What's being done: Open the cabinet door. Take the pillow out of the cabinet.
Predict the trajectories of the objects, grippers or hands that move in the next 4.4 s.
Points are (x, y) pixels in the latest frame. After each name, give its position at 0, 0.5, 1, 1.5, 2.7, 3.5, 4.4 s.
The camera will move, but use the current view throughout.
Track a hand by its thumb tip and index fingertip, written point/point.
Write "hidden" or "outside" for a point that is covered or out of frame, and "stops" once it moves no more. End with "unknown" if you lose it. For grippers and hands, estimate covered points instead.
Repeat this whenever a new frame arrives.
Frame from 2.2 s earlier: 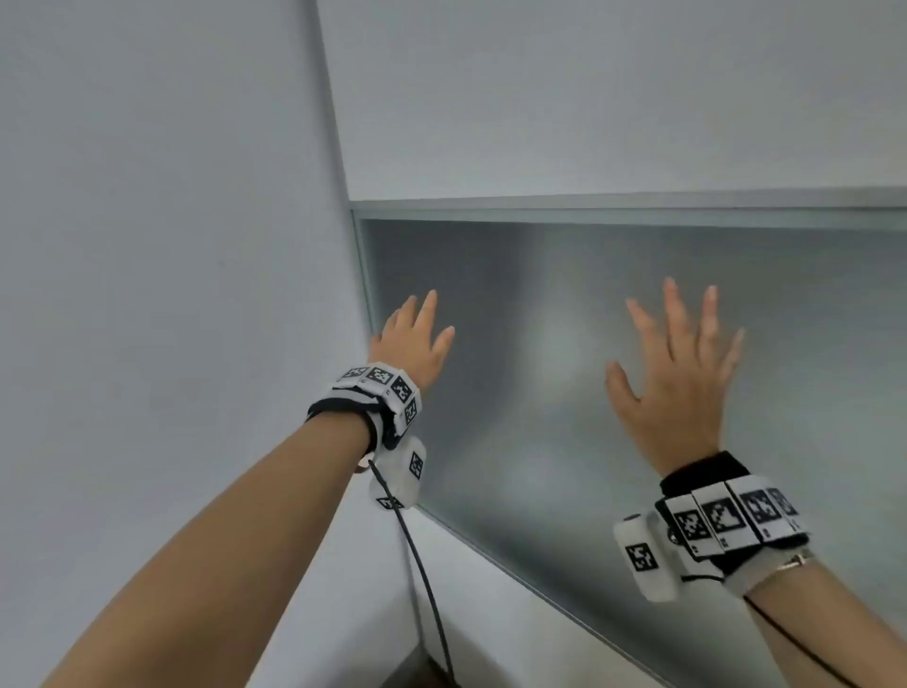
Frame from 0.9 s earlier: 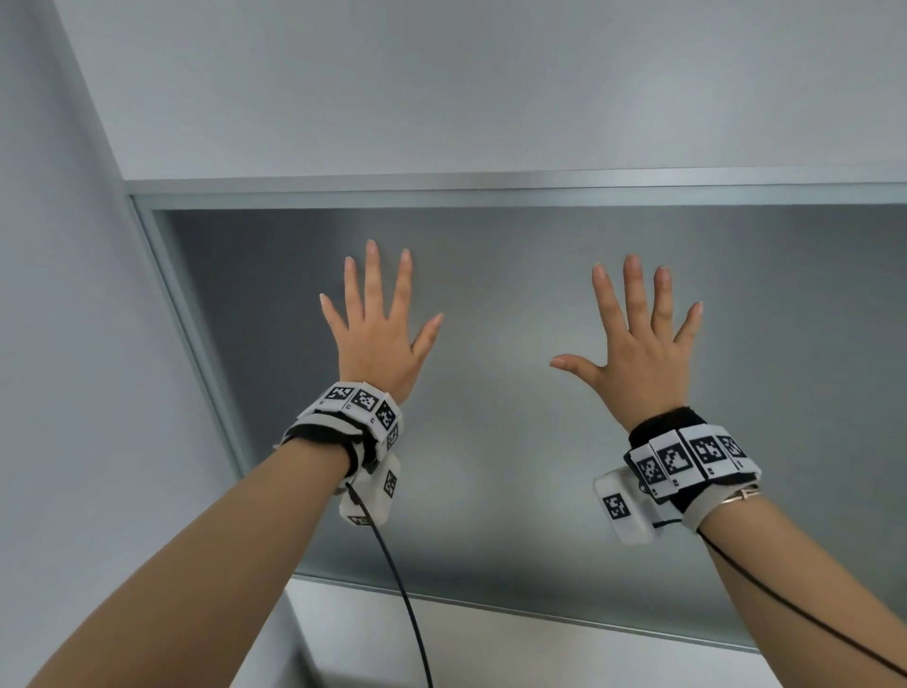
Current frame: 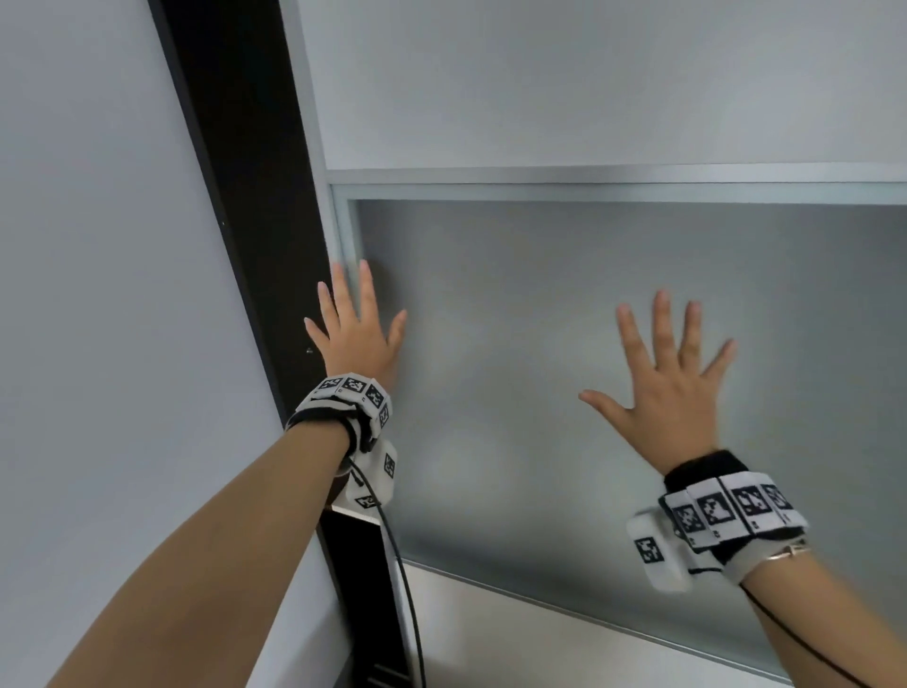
sliding cabinet door with frosted glass panel: (638, 397) (594, 385) (671, 409) (848, 442) outside outside (870, 636)
left hand: (405, 311)/(364, 269) (393, 270)/(364, 231) (474, 276)/(468, 289) (607, 286)/(595, 289) (685, 350)/(683, 332) (698, 372)/(692, 356) (539, 380)/(538, 386)
right hand: (581, 390)/(624, 307) (452, 368)/(477, 284) (489, 372)/(522, 294) (556, 384)/(615, 301) outside outside (671, 416)/(663, 411)

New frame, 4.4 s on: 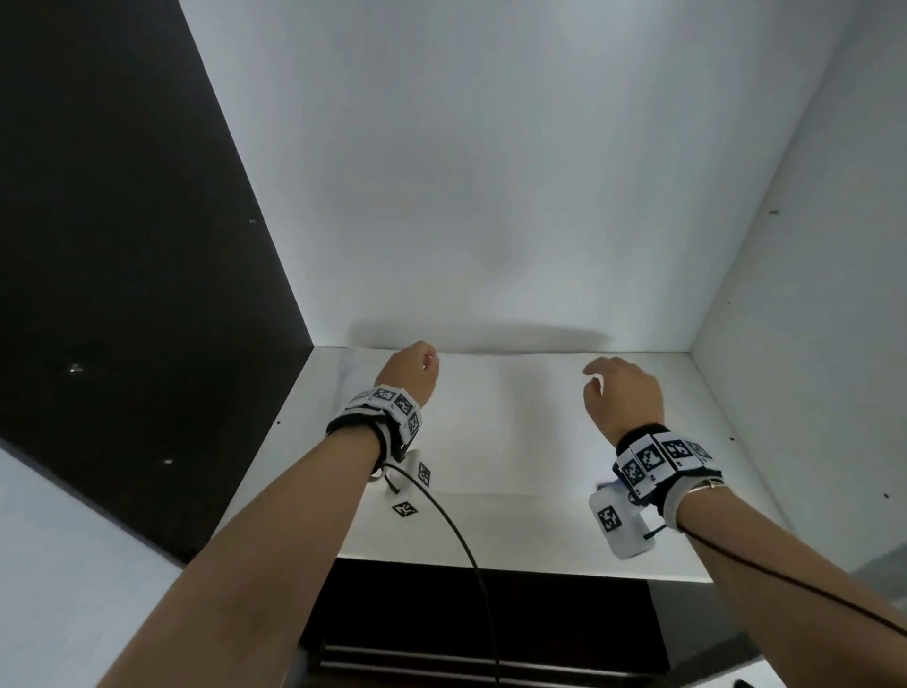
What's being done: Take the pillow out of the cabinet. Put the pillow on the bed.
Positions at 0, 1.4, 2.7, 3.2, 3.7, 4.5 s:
white pillow with navy corner stripe: (489, 426) (483, 415) outside hidden hidden hidden
left hand: (431, 354)/(432, 358) (399, 405)/(374, 411) unknown
right hand: (598, 380)/(588, 371) (573, 427)/(609, 419) outside unknown

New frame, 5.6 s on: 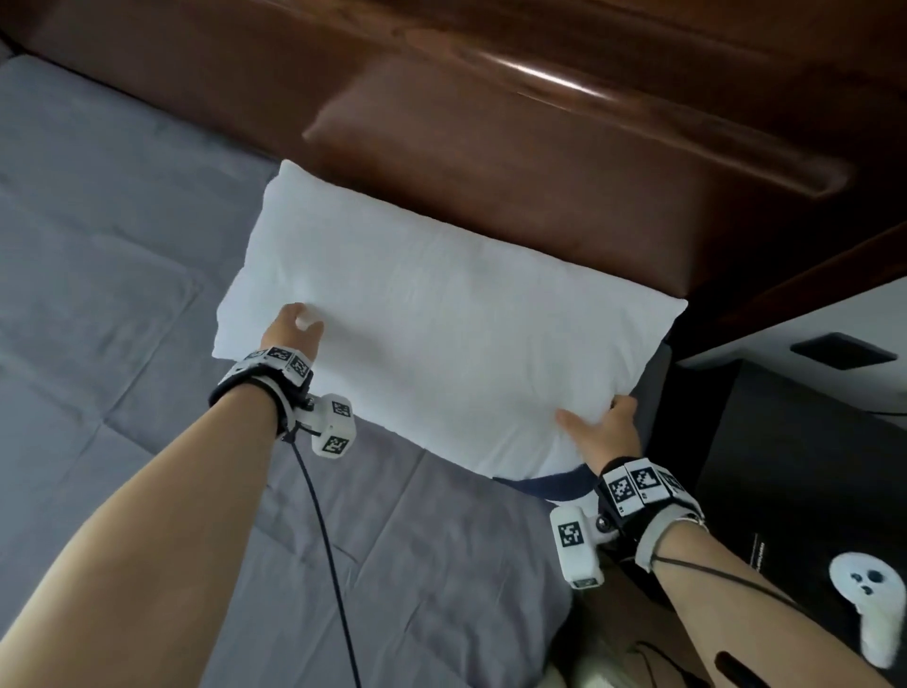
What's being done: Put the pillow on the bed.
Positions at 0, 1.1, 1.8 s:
white pillow with navy corner stripe: (439, 329) (445, 352) (447, 349)
left hand: (317, 322)/(299, 308) (348, 362)/(329, 340) (360, 353)/(343, 329)
right hand: (559, 412)/(603, 403) (603, 466)/(599, 453) (613, 471)/(612, 472)

